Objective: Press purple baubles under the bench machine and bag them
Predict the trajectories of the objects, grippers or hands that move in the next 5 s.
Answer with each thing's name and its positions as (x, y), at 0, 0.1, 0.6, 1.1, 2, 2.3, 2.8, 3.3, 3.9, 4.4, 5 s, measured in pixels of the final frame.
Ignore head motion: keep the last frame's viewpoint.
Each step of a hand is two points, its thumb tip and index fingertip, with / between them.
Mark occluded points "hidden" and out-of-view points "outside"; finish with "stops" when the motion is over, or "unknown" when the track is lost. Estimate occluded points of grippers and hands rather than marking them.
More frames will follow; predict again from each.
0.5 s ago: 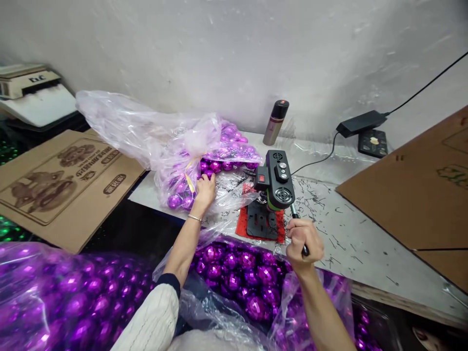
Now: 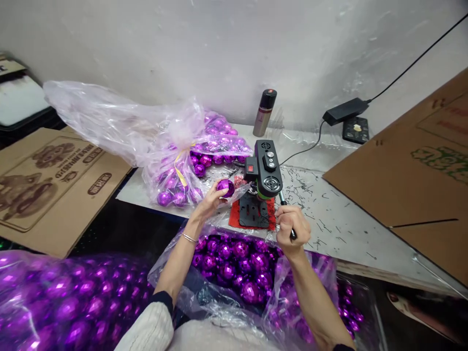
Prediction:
black press lever handle: (290, 228) (289, 227) (292, 226) (293, 227) (291, 228) (290, 228) (284, 230) (284, 231) (292, 227) (275, 227) (296, 224)
shiny purple bauble: (226, 188) (232, 199) (243, 204) (244, 203) (255, 205) (255, 206) (256, 206) (256, 206) (256, 205) (256, 204) (251, 235)
left hand: (228, 190)/(227, 180) (233, 199)/(233, 189) (243, 200)/(240, 196) (251, 208)/(244, 197) (258, 215)/(253, 196) (260, 215)/(254, 197) (260, 214)/(255, 197) (260, 214)/(255, 197) (261, 213)/(255, 196) (260, 213)/(255, 196) (256, 249)/(255, 225)
right hand: (282, 214)/(275, 227) (283, 215)/(275, 226) (285, 213)/(278, 224) (284, 214)/(277, 224) (284, 215)/(275, 224) (282, 216)/(274, 225) (280, 222)/(271, 227) (279, 224)/(271, 227) (286, 216)/(276, 227) (274, 224)/(268, 230) (290, 208)/(279, 222)

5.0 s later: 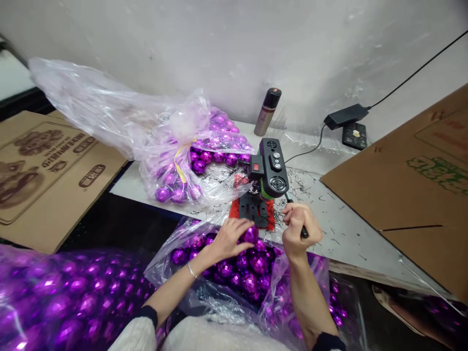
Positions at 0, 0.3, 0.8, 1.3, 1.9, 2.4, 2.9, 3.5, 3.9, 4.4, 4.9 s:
black press lever handle: (301, 226) (295, 229) (295, 229) (295, 228) (295, 229) (287, 232) (281, 230) (294, 229) (293, 231) (296, 229) (297, 228)
shiny purple bauble: (199, 167) (199, 167) (209, 165) (241, 204) (255, 206) (256, 205) (256, 207) (237, 251) hidden hidden hidden
shiny purple bauble: hidden hidden hidden hidden hidden hidden hidden hidden (230, 159) (232, 176) (248, 202)
left hand: (255, 248)/(254, 224) (225, 198)/(225, 187) (217, 171)/(211, 159) (246, 208)/(239, 197) (259, 214)/(252, 198) (259, 215)/(253, 197) (259, 214)/(253, 197) (241, 267)/(242, 239) (234, 164)/(240, 157) (237, 177)/(232, 169) (251, 209)/(245, 195)
right hand: (295, 210)/(282, 223) (290, 213)/(279, 226) (289, 214)/(279, 226) (288, 215)/(279, 225) (288, 215)/(279, 224) (282, 223)/(273, 227) (279, 225)/(269, 229) (287, 217)/(279, 227) (286, 217)/(278, 227) (288, 214)/(279, 226) (289, 214)/(280, 225)

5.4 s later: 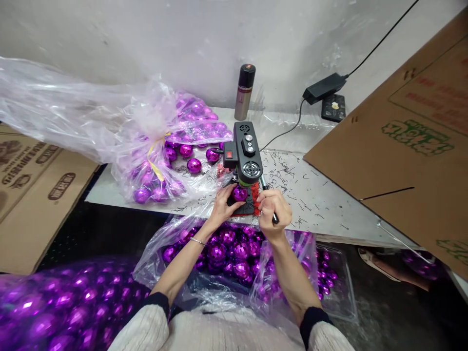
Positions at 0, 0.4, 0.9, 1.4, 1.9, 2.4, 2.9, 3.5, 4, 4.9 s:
shiny purple bauble: (240, 193) (240, 194) (240, 193) (237, 212) hidden hidden hidden hidden hidden hidden
shiny purple bauble: (194, 166) (194, 166) (194, 166) (194, 166) (198, 166) (212, 177) (228, 190) (236, 191) (231, 186) (239, 194)
left hand: (244, 201)/(237, 184) (244, 202)/(238, 184) (244, 203)/(238, 185) (241, 226)/(236, 203) (203, 162)/(193, 160) unknown
right hand: (265, 198)/(257, 210) (262, 207)/(254, 214) (263, 210)/(253, 214) (267, 198)/(258, 211) (264, 202)/(256, 213) (263, 201)/(255, 213) (266, 193)/(258, 206) (266, 195)/(258, 207) stops

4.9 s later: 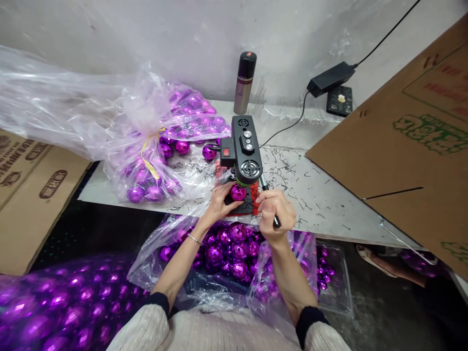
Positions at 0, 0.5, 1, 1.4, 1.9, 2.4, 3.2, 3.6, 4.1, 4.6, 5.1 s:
shiny purple bauble: (208, 152) (208, 152) (208, 152) (208, 152) (208, 152) (213, 151) (231, 189) (240, 191) (239, 192) (239, 191) hidden
left hand: (243, 201)/(237, 182) (244, 202)/(238, 183) (243, 202)/(238, 183) (238, 206)/(232, 187) (214, 236)/(212, 219) (218, 153)/(212, 145) (237, 194)/(229, 180) (244, 201)/(236, 182) (244, 202)/(236, 183) (245, 201)/(238, 183) (213, 217)/(210, 199)
right hand: (264, 200)/(257, 212) (261, 211)/(252, 215) (258, 213)/(252, 217) (266, 200)/(258, 211) (264, 203)/(256, 214) (264, 203)/(255, 215) (269, 194)/(259, 207) (268, 196)/(259, 209) (261, 211)/(254, 216) (263, 211)/(254, 216) (265, 201)/(256, 213)

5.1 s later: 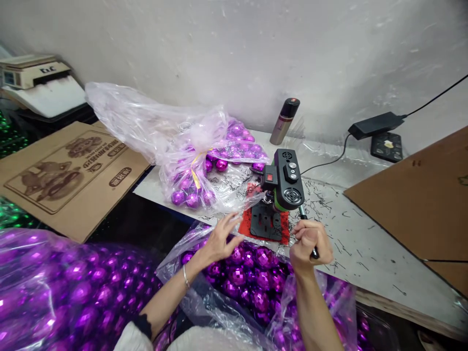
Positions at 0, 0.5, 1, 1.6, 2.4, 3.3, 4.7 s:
shiny purple bauble: (221, 165) (224, 162) (252, 208) (268, 216) (269, 216) (270, 215) hidden
left hand: (242, 234)/(242, 216) (230, 162)/(222, 163) (256, 211)/(252, 200) (271, 226)/(268, 207) (271, 226)/(269, 206) (274, 228)/(270, 207) (211, 169)/(211, 161)
right hand: (305, 229)/(293, 239) (304, 230)/(291, 239) (309, 224)/(297, 236) (305, 227)/(295, 236) (305, 229)/(294, 239) (299, 237)/(287, 243) (304, 231)/(292, 241)

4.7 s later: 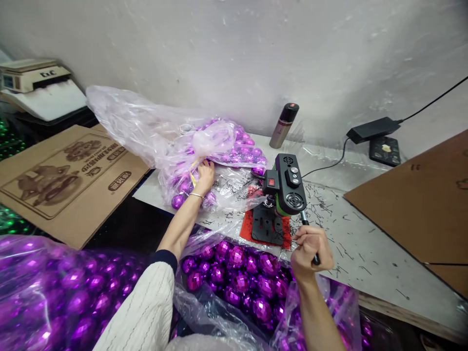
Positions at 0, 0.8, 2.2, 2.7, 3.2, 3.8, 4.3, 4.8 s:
black press lever handle: (313, 252) (317, 250) (319, 236) (319, 236) (319, 236) (319, 236) (320, 245) (321, 245)
shiny purple bauble: hidden (229, 190) (229, 190) (230, 187) (237, 196) (257, 215) (266, 215) (272, 219)
left hand: (212, 173)/(211, 165) (248, 205)/(253, 211) (244, 207)/(238, 193) (233, 193)/(227, 179) (236, 193)/(238, 192) (260, 214)/(254, 205) (272, 223)/(264, 208) (276, 232)/(273, 211)

